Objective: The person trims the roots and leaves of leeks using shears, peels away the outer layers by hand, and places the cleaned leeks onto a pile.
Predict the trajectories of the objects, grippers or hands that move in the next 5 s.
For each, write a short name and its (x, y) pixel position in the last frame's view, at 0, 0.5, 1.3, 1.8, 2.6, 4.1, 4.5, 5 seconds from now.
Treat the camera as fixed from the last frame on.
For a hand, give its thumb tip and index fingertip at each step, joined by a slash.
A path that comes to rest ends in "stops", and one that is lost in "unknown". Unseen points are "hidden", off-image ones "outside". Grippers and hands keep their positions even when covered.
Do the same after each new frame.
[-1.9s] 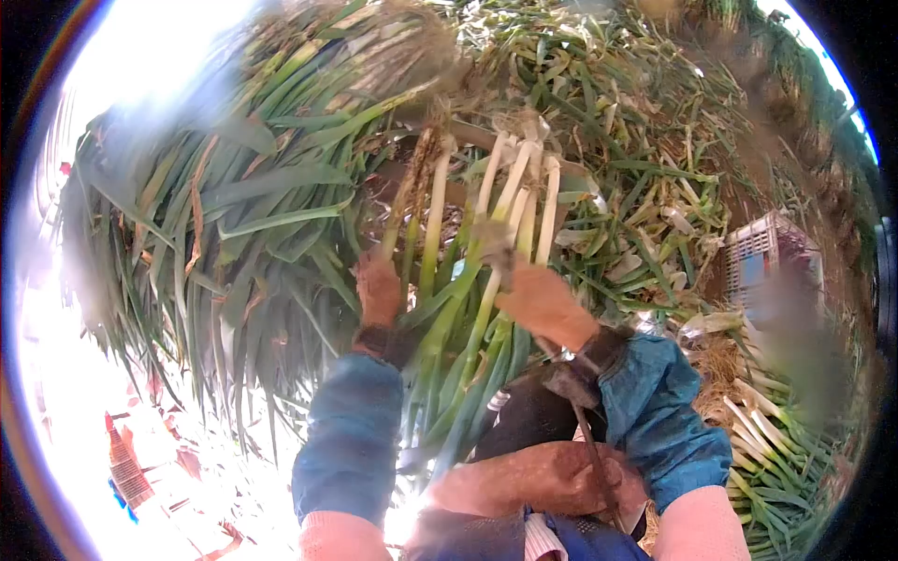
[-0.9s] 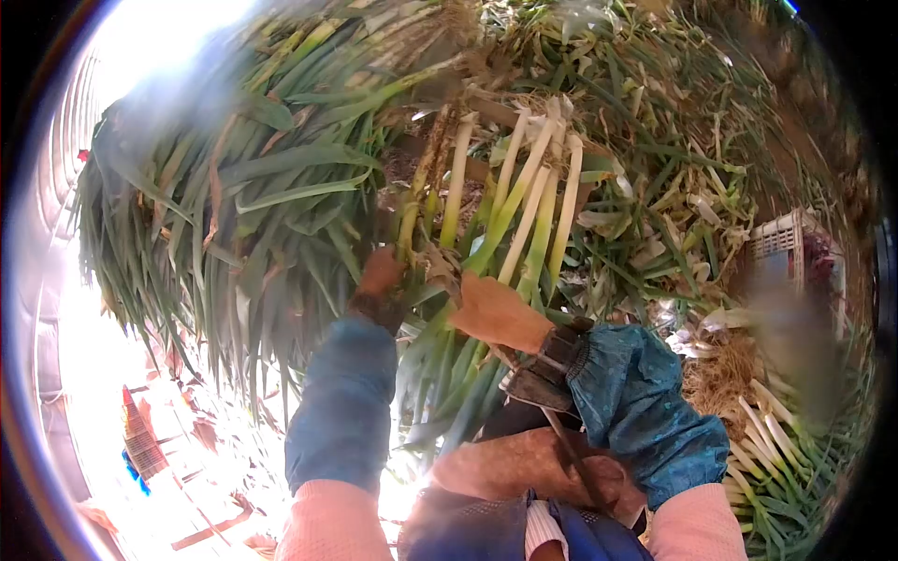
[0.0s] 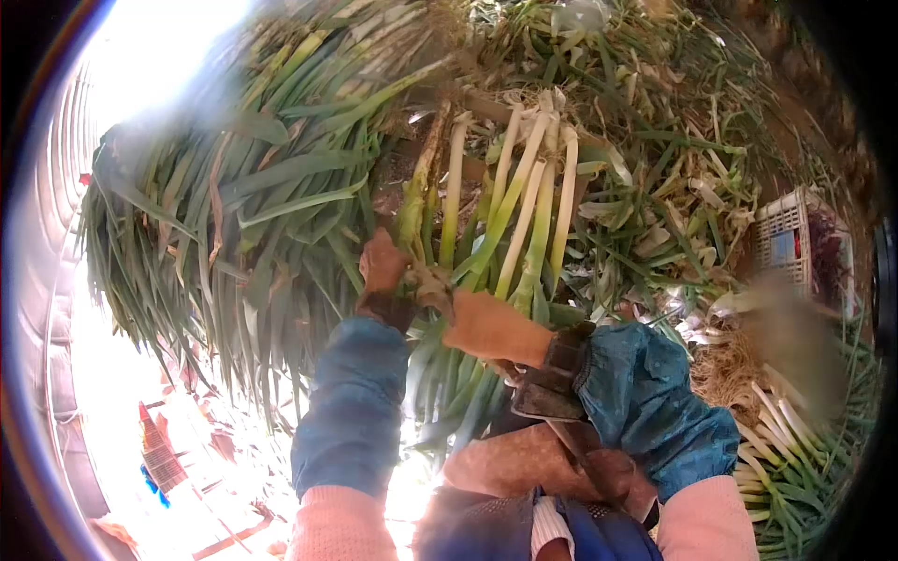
cloth-wrapped trimming tool: (434, 290) (436, 270) (448, 245) (456, 234) (468, 205) (485, 223) (514, 203) (530, 190)
leek with brown-streaked skin: (407, 236) (409, 221) (418, 222) (440, 253) (470, 291) (461, 264) (500, 290) (484, 274)
left hand: (410, 255)/(389, 244) (411, 243)/(402, 235) (413, 249)/(403, 241) (428, 271)/(429, 267) (443, 313)/(444, 308) (438, 255)/(440, 252) (475, 270)/(467, 262) (400, 214)/(396, 213)
right hand: (454, 325)/(474, 326) (457, 314)/(466, 297) (471, 285)/(481, 271) (472, 277)/(487, 260) (479, 251)/(490, 231) (494, 279)/(509, 260) (520, 253)/(537, 231) (527, 241)/(547, 227)

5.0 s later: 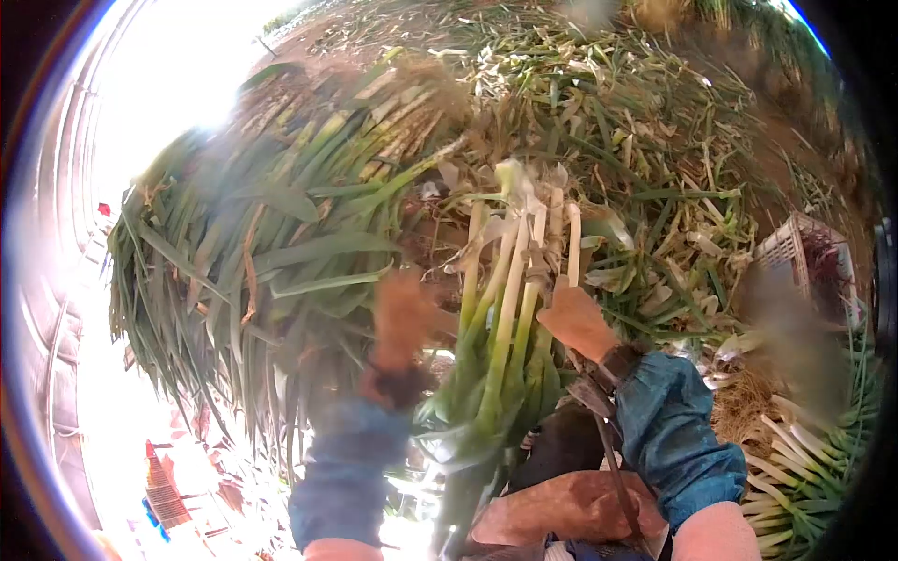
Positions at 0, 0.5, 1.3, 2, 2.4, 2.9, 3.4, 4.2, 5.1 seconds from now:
cloth-wrapped trimming tool: (539, 269) (495, 296) (501, 363) (527, 338) (534, 313) (531, 298) (521, 300) (501, 316) (522, 312)
slender green leek: (368, 202) (391, 246) (455, 315) (493, 320) (507, 351) (514, 378) (495, 349) (495, 349) hidden
thick leek: hidden hidden (403, 237) (403, 237) (403, 237) (403, 237) (401, 225) (470, 223) (502, 268)
left hand: (424, 294)/(419, 292) (380, 281)/(369, 276) (460, 332)/(449, 324) (493, 332)/(495, 328) (505, 387)/(505, 376) (502, 407)/(498, 391) (413, 244)/(382, 235) (436, 247)/(440, 238) (473, 281)/(479, 282)
right hand: (538, 316)/(555, 302) (510, 346)/(522, 325) (524, 406)/(535, 383) (549, 385)/(561, 362) (548, 356)/(560, 334) (543, 338)/(562, 317) (535, 347)/(550, 329) (522, 366)/(533, 342) (536, 358)/(550, 343)

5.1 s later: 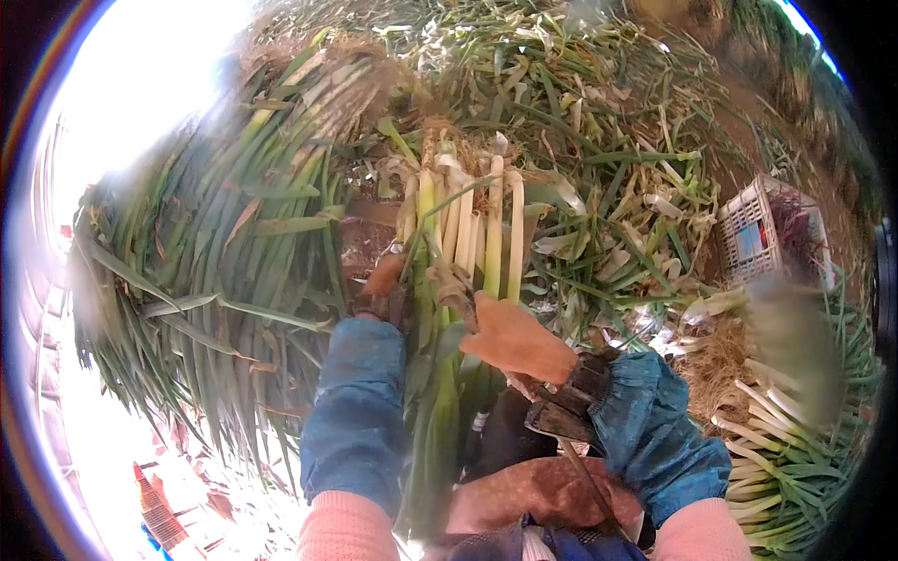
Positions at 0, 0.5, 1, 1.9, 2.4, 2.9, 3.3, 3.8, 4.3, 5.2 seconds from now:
cloth-wrapped trimming tool: (453, 290) (455, 259) (453, 278) (483, 253) (480, 272) (465, 261) (407, 303) (444, 299) (445, 292) (464, 301)
thick leek: (427, 245) (424, 244) (425, 302) (460, 300) (476, 280) (465, 276) stops
leafy pale-stemmed leek: hidden hidden hidden hidden hidden (286, 213) (357, 230) (383, 251) (376, 224) (415, 288)
left hand: (411, 260)/(419, 260) (428, 240)/(421, 231) (427, 328)/(417, 303) (455, 343)/(433, 315) (464, 320)/(456, 300) (283, 287)/(259, 272) (376, 362)/(370, 353) (393, 351)/(381, 337) (384, 240)/(373, 238) (418, 327)/(412, 289)
right hand: (472, 340)/(488, 322) (471, 307)/(488, 291) (476, 322)/(484, 303) (494, 299)/(507, 290) (498, 323)/(512, 304) (478, 316)/(495, 283) (436, 351)/(447, 326) (465, 344)/(479, 321) (462, 341)/(479, 315) (482, 350)/(498, 324)

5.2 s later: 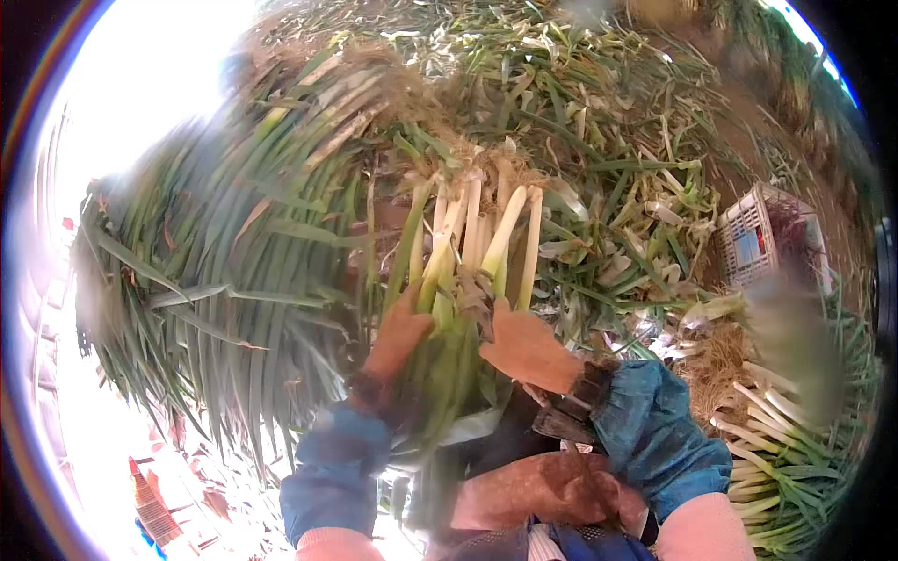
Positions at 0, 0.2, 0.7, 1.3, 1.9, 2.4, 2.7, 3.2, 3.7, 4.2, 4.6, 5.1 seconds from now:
cloth-wrapped trimming tool: (474, 296) (479, 304) (478, 269) (475, 272) (484, 256) (456, 268) (440, 273) (402, 311) (422, 283) (423, 317) (433, 326) (433, 322)
leafy pale-stemmed leek: (429, 280) (435, 276) (443, 289) (441, 303) (373, 272) (373, 272) (373, 272) (373, 272) (373, 272) hidden hidden hidden
broad-leaved leek: hidden hidden hidden hidden (258, 131) (264, 127) (291, 143) (344, 239) (370, 247) (369, 269) (384, 282) (397, 286)
left hand: (428, 321)/(422, 285) (431, 314)/(425, 273) (434, 348)/(434, 308) (433, 370)/(436, 324) (388, 272)/(361, 237) (240, 268)/(233, 264) (301, 311)/(298, 306) (408, 420)/(400, 415) (360, 248)/(353, 247) (385, 285)/(375, 274) (380, 268)/(389, 273) (395, 280)/(402, 285)
right hand: (491, 343)/(506, 319) (500, 357)/(514, 330) (492, 313)/(506, 292) (488, 321)/(505, 300) (495, 304)/(515, 282) (470, 317)/(490, 293) (453, 326)/(470, 293) (427, 355)/(439, 325) (446, 333)/(457, 303) (450, 363)/(463, 334) (462, 378)/(474, 347) (454, 370)/(461, 343)

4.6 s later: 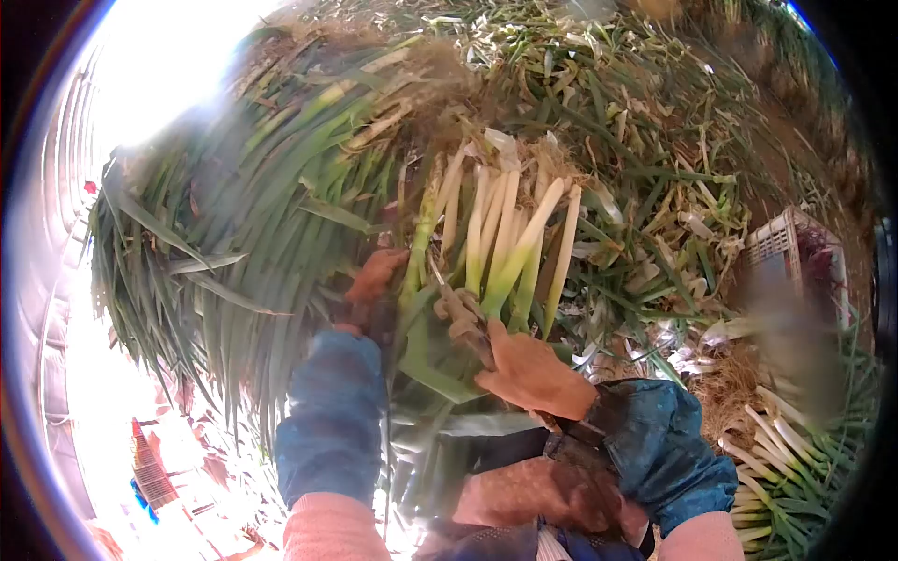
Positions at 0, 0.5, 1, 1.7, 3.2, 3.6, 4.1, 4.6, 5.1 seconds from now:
cloth-wrapped trimming tool: (464, 317) (464, 312) (469, 294) (455, 327) (504, 278) (499, 261) (513, 250) (534, 251) (498, 257)
broad-leaved leek: (415, 266) (428, 272) (432, 274) (414, 283) (475, 280) (469, 329) (479, 343) (478, 297) (478, 297)
left hand: (412, 252)/(420, 258) (426, 266)/(432, 271) (428, 269)/(429, 271) (429, 298)/(420, 281) (467, 303)/(451, 285) (456, 359)/(443, 327) (459, 369)/(455, 334) (386, 219)/(362, 194) (281, 254)/(275, 247)
right hand: (488, 373)/(503, 343) (481, 364)/(490, 337) (478, 341)/(491, 323) (475, 379)/(489, 349) (516, 328)/(530, 314) (503, 306)/(520, 291) (516, 299)/(536, 278) (532, 297)/(556, 281) (503, 313)/(528, 290)

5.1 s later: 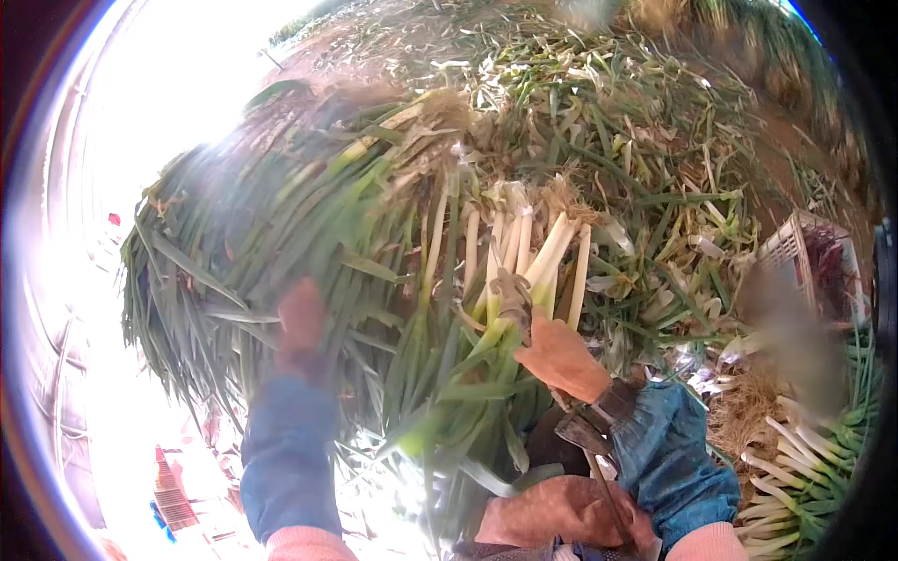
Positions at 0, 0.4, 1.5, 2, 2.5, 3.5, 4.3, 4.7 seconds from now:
cloth-wrapped trimming tool: (512, 299) (458, 338) (462, 340) (496, 329) (535, 308) (481, 341) (458, 377) (480, 379)
long thin leek: (351, 196) (389, 289) (424, 306) (468, 350) (508, 359) (501, 364) stops
leek with dry brown skin: hidden hidden (401, 301) (401, 301) (401, 301) (401, 316) (424, 334) (429, 329)
left hand: (315, 299)/(309, 293) (404, 437)/(392, 431) (419, 326)/(413, 314) (465, 395)/(457, 367) (499, 417)/(489, 383) (412, 347)/(375, 320) (445, 362)/(392, 323) (440, 366)/(408, 317)
right hand: (519, 348)/(541, 327) (477, 386)/(491, 354) (479, 387)/(496, 361) (511, 371)/(525, 353) (538, 354)/(560, 331) (498, 395)/(516, 363) (481, 428)/(494, 396) (503, 425)/(514, 393)

